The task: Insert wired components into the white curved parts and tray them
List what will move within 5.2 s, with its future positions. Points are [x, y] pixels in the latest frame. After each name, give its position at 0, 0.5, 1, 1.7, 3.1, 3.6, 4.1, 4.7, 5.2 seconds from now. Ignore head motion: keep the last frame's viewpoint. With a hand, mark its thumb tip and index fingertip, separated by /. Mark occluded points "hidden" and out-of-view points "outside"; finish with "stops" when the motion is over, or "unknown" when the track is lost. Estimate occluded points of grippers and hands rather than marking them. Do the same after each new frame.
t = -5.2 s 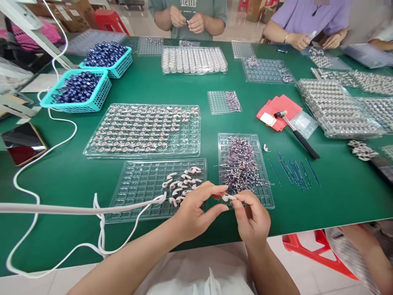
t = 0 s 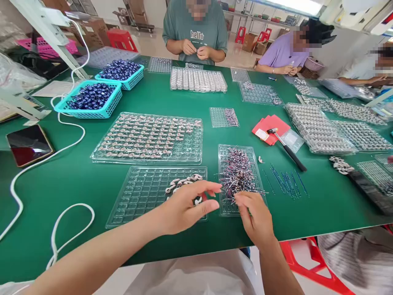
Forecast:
white curved part: hidden hidden hidden hidden hidden hidden [192, 162] [220, 196] [218, 193]
thin wired component: [234, 199] [220, 204] [218, 204] [220, 209] [227, 208] [228, 204] [229, 200] stops
left hand: [217, 204]/[222, 192] [222, 211]/[221, 203] [219, 204]/[216, 210] [220, 207]/[214, 213] [169, 151]/[166, 156] unknown
right hand: [240, 204]/[233, 201] [225, 208]/[223, 203] [222, 208]/[219, 204] [226, 212]/[224, 211] [232, 209]/[231, 210] unknown

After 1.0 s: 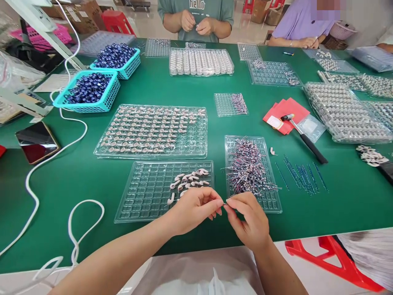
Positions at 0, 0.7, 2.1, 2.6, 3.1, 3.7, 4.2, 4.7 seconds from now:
white curved part: hidden hidden hidden hidden [194, 158] [227, 196] stops
thin wired component: [225, 203] [228, 210] [236, 207] [237, 203] [238, 199] stops
left hand: [226, 203]/[223, 209] [228, 210]/[221, 213] [171, 144]/[168, 150] unknown
right hand: [230, 207]/[226, 204] [234, 212]/[232, 212] [241, 209]/[240, 210] unknown

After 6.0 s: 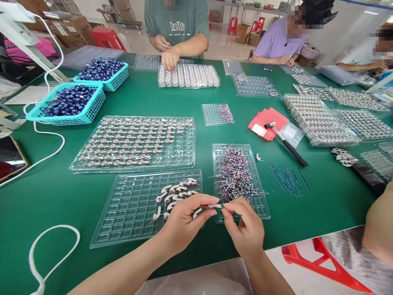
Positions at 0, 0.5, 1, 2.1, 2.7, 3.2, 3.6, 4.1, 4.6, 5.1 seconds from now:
white curved part: [215, 206] [214, 207] [216, 207] [217, 209] [217, 212] [217, 212] [217, 210] [209, 203] [177, 170] [158, 151]
left hand: [214, 211]/[219, 204] [212, 210]/[220, 205] [213, 211]/[219, 202] [213, 211]/[222, 210] [213, 213]/[222, 211] [213, 212]/[222, 211] [212, 212]/[221, 211] [204, 202]/[209, 199] [153, 192]/[153, 191] [161, 151]/[156, 154]
right hand: [227, 211]/[224, 209] [225, 212]/[221, 207] [225, 213]/[224, 204] [225, 214]/[221, 210] [224, 216]/[220, 211] [224, 216]/[219, 212] [223, 214]/[217, 211] [225, 214]/[221, 201] [227, 214]/[221, 208] [227, 213]/[219, 207]

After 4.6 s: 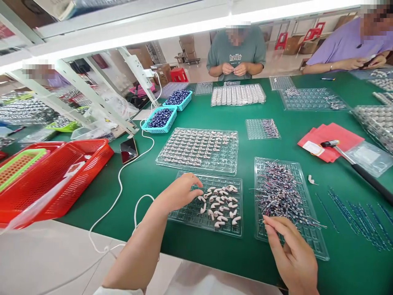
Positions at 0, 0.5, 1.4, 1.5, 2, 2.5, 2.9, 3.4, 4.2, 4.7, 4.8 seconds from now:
white curved part: [221, 175] [206, 156] hidden hidden hidden hidden hidden hidden hidden hidden hidden
thin wired component: hidden hidden hidden hidden hidden [275, 215] [258, 225] [256, 221] [258, 223] [261, 225] [261, 225]
left hand: [203, 188]/[203, 188] [209, 157]/[205, 159] [249, 203]/[253, 204] [248, 204]/[252, 204] [248, 206]/[253, 204] [245, 206]/[251, 212] [258, 230]/[261, 218] [253, 217]/[251, 225] [257, 221]/[249, 223] stops
right hand: [269, 228]/[263, 220] [269, 227]/[261, 218] [268, 202]/[263, 200] [268, 201]/[264, 203] [274, 210]/[271, 212] [278, 217]/[274, 217] [269, 229]/[265, 226] [260, 229]/[257, 223] [263, 229]/[260, 225] [268, 231]/[266, 228] [268, 231]/[266, 229]

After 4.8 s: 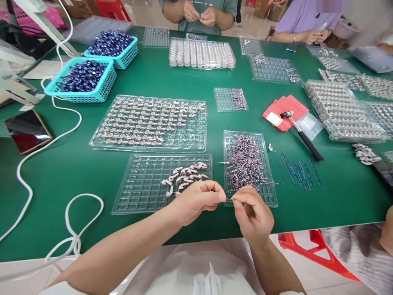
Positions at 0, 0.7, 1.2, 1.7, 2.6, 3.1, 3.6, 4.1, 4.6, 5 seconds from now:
white curved part: hidden [215, 188] [219, 189] [220, 190] [221, 188] [223, 190] [225, 192] [226, 193] stops
thin wired component: [230, 198] [232, 195] [232, 192] [231, 191] [227, 190] hidden hidden hidden hidden hidden
left hand: [229, 197]/[219, 200] [220, 194]/[230, 185] [219, 191]/[231, 181] [219, 191]/[230, 180] [218, 191]/[226, 188] [220, 190]/[226, 192] [222, 193]/[228, 191] [223, 194]/[228, 194] stops
right hand: [236, 201]/[235, 201] [240, 198]/[238, 197] [238, 196]/[236, 195] [236, 195]/[235, 194] [232, 194]/[227, 191] [229, 195]/[226, 191] [228, 198]/[231, 193] [233, 198]/[230, 196] stops

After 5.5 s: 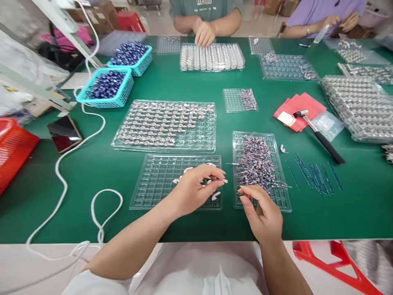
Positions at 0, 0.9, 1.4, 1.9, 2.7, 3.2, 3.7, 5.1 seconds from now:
white curved part: [223, 181] [182, 131] hidden hidden hidden hidden hidden hidden
white curved part: hidden hidden hidden [232, 186] [229, 186] [226, 187] [218, 194] hidden
thin wired component: hidden hidden hidden hidden hidden [247, 198] [238, 195] [237, 201]
left hand: [220, 181]/[223, 181] [182, 129]/[179, 132] [189, 132]/[186, 135] [232, 186]/[235, 184] [229, 186]/[233, 188] [235, 198]/[238, 191] [233, 195]/[235, 197] [237, 198]/[231, 204]
right hand: [244, 199]/[240, 190] [243, 198]/[237, 194] [267, 195]/[263, 191] [258, 188]/[253, 183] [256, 186]/[254, 188] [254, 202]/[250, 203] [244, 197]/[240, 199] [242, 203]/[239, 203]

